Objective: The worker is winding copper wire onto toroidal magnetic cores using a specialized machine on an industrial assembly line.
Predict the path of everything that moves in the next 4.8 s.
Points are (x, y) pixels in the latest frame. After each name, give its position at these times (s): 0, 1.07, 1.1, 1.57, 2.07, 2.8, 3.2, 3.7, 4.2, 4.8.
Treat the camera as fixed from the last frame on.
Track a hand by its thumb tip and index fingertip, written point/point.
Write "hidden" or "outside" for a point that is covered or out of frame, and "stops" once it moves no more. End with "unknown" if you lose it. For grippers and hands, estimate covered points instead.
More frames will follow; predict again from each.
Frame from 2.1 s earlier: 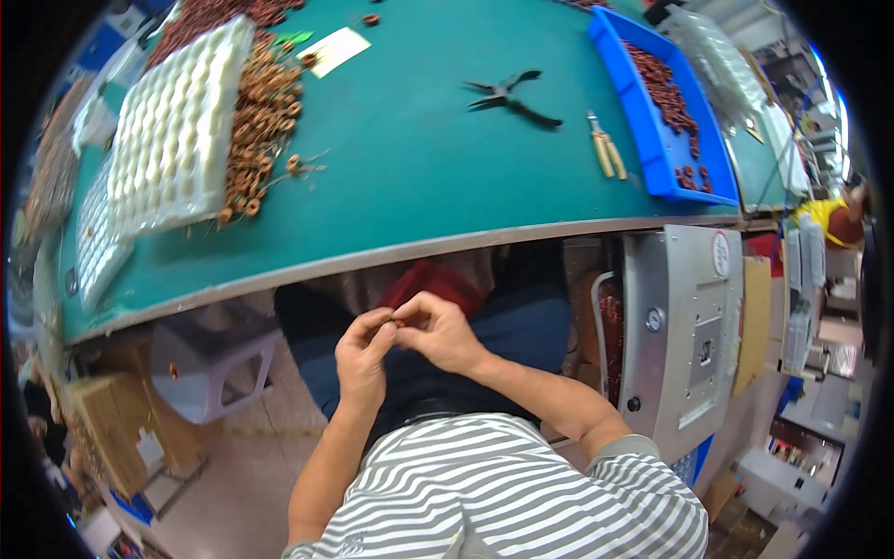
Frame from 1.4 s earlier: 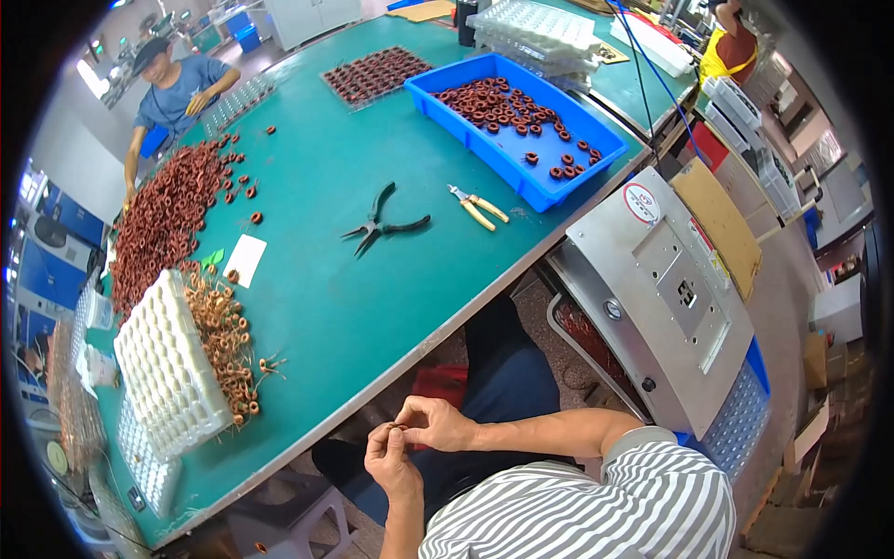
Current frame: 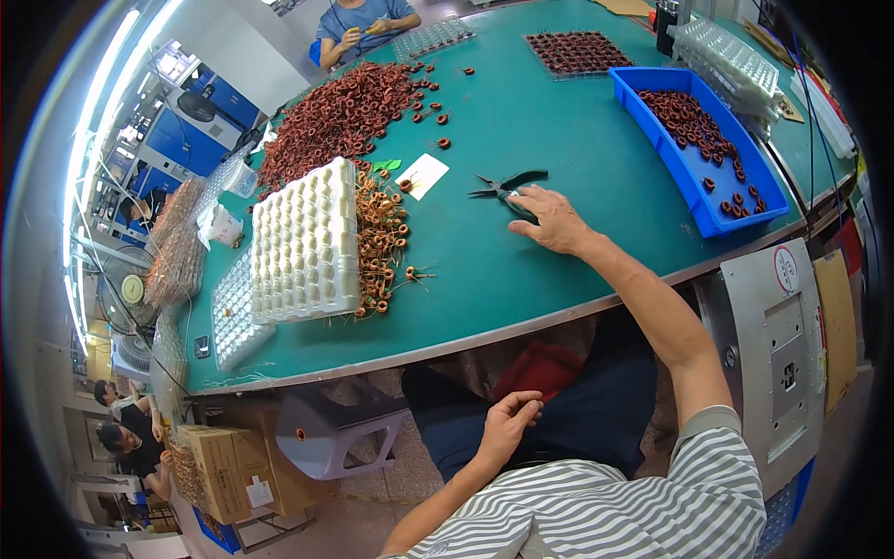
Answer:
black-handled pliers: (506, 191) (510, 210) (509, 207) (500, 219) stops
blue bin of coils: (696, 147) (697, 157) (696, 158) (697, 179) stops
clear tray of red coils: (578, 53) (578, 53) (578, 53) (578, 53) (564, 77) (505, 97) (471, 79) (533, 119) (524, 131) (500, 128)
left hand: (535, 403)/(540, 394) (551, 200)/(541, 171) (548, 190)/(539, 164) (541, 108)/(534, 99) (539, 111)/(516, 92) (442, 107)/(444, 85) (411, 90)/(414, 82) (545, 145)/(545, 153) (524, 154)/(525, 160) (472, 152)/(473, 163)
right hand: (519, 221)/(522, 192) (675, 179)/(682, 172) (674, 180)/(682, 173) (647, 84)/(654, 81) (604, 78)/(624, 102) (516, 135)/(537, 142) (505, 71)/(507, 77) (516, 80)/(521, 82) (521, 82)/(532, 88) (520, 101)/(518, 93)

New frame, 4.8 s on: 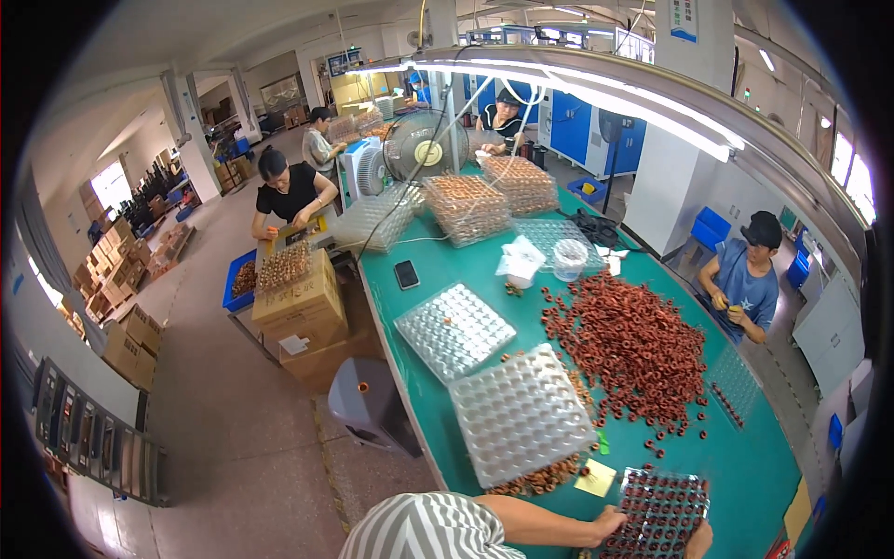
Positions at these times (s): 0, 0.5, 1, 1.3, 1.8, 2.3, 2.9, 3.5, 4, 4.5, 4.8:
clear tray of red coils: (659, 517) outside hidden hidden hidden hidden hidden hidden hidden hidden hidden
left hand: (627, 517)/(620, 514) outside unknown
right hand: (688, 522)/(698, 512) outside unknown

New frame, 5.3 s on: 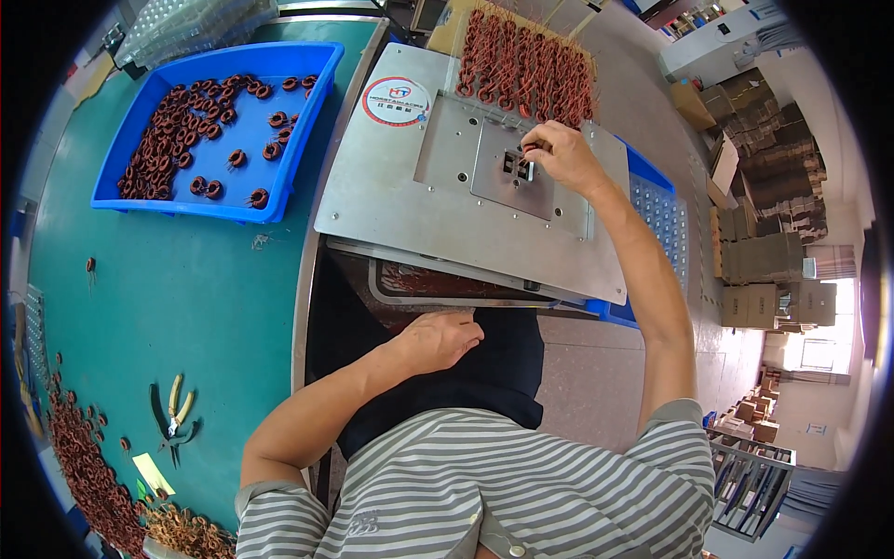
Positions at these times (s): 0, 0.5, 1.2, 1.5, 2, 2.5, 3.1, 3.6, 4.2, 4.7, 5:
copper-wound ring coil: (532, 148) (522, 163) (509, 160) (511, 157) hidden hidden hidden hidden hidden hidden hidden
copper-wound ring coil: hidden hidden (552, 119) (568, 128) (593, 138) (542, 136) (513, 146) (495, 152) (497, 152) hidden hidden
copper-wound ring coil: hidden hidden hidden hidden hidden (535, 108) (535, 108) (535, 108) (541, 112) (549, 130) (528, 133)
left hand: (476, 344)/(478, 337) (499, 330)/(505, 321) (525, 134)/(522, 129) (509, 166)/(509, 156) (500, 72)/(503, 87) (498, 68)/(501, 81) (498, 69)/(501, 82) (494, 71)/(504, 87) (498, 159)/(494, 149) (484, 66)/(491, 82) (487, 80)/(498, 77)
right hand: (528, 155)/(529, 144) (520, 165)/(519, 155) (556, 136)/(558, 132) (570, 126)/(573, 125) (588, 139)/(589, 133) (544, 144)/(543, 132) (515, 150)/(513, 140) (497, 158)/(493, 150) (550, 114)/(558, 110) (552, 133)/(553, 129) (529, 145)/(532, 137)

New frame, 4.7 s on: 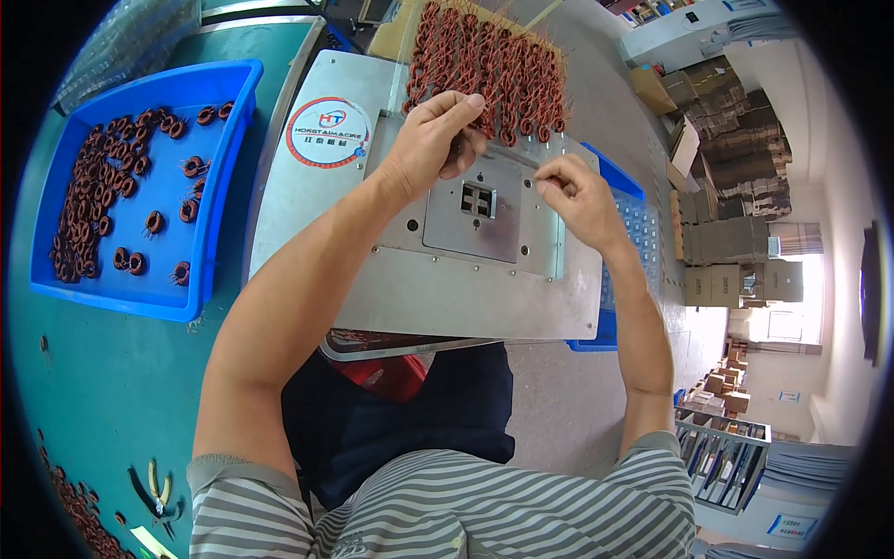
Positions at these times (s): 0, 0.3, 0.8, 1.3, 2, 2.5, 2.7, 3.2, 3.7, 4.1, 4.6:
copper-wound ring coil: (550, 182) (527, 187) (478, 198) (479, 199) hidden hidden hidden hidden hidden hidden hidden
copper-wound ring coil: hidden hidden hidden (548, 134) (576, 140) (526, 179) (536, 178) (496, 192) (481, 200) (490, 199) hidden
copper-wound ring coil: hidden hidden hidden hidden hidden hidden hidden hidden (510, 138) (516, 134) (553, 173)
left hand: (480, 101)/(486, 119) (481, 117)/(493, 110) (487, 126)/(500, 120) (501, 154)/(489, 153) (489, 107)/(491, 117) (492, 111)/(502, 102) (495, 113)/(504, 104) (496, 118)/(506, 109) (501, 129)/(503, 136) (488, 199)/(483, 184) (496, 129)/(503, 133)
right hand: (550, 179)/(550, 173) (524, 194)/(527, 184) (481, 203)/(479, 191) (534, 156)/(538, 145) (574, 138)/(570, 129) (526, 189)/(528, 173) (532, 186)/(535, 170) (498, 199)/(495, 188) (485, 205)/(483, 190) (514, 131)/(519, 127) (549, 176)/(550, 168)

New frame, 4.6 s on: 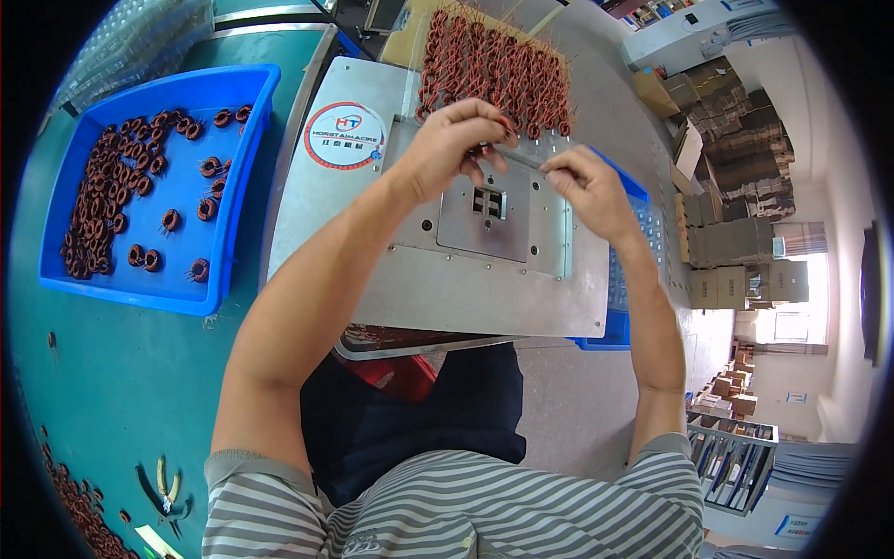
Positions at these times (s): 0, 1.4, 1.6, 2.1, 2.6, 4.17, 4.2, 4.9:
copper-wound ring coil: (556, 175) (496, 209) (503, 212) (513, 176) hidden hidden hidden hidden
copper-wound ring coil: hidden hidden hidden (549, 134) (594, 181) (502, 204) (504, 202) hidden
left hand: (503, 135)/(510, 138) (505, 139)/(509, 145) (514, 145)/(513, 158) (518, 192)/(516, 178) (547, 174)/(546, 166) (477, 185)/(487, 172) (490, 178)/(498, 166) (521, 200)/(515, 185)
right hand: (553, 179)/(553, 171) (496, 214)/(496, 204) (501, 215)/(500, 205) (552, 131)/(551, 131) (611, 177)/(607, 176) (509, 205)/(506, 198) (510, 205)/(506, 198) (543, 109)/(545, 108)

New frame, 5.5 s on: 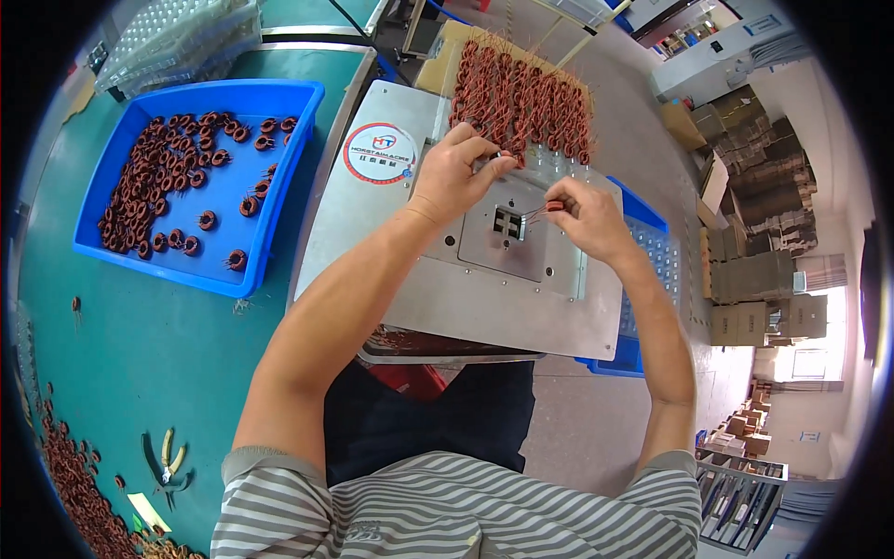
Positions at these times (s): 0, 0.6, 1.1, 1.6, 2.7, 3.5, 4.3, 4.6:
copper-wound ring coil: (556, 205) (529, 204) (521, 211) (506, 221) hidden hidden hidden hidden
copper-wound ring coil: hidden hidden hidden hidden (597, 159) (519, 191) (516, 207) (513, 207)
left hand: (511, 162)/(494, 153) (514, 164)/(499, 153) (516, 161)/(501, 150) (488, 127)/(491, 155) (494, 115)/(495, 136) (487, 115)/(482, 139) (503, 132)/(500, 149) (513, 144)/(499, 165)
right hand: (550, 214)/(552, 201) (530, 209)/(526, 198) (522, 218)/(519, 208) (506, 228)/(505, 217) (599, 154)/(594, 156) (519, 196)/(518, 185) (516, 212)/(513, 204) (513, 212)/(512, 203)

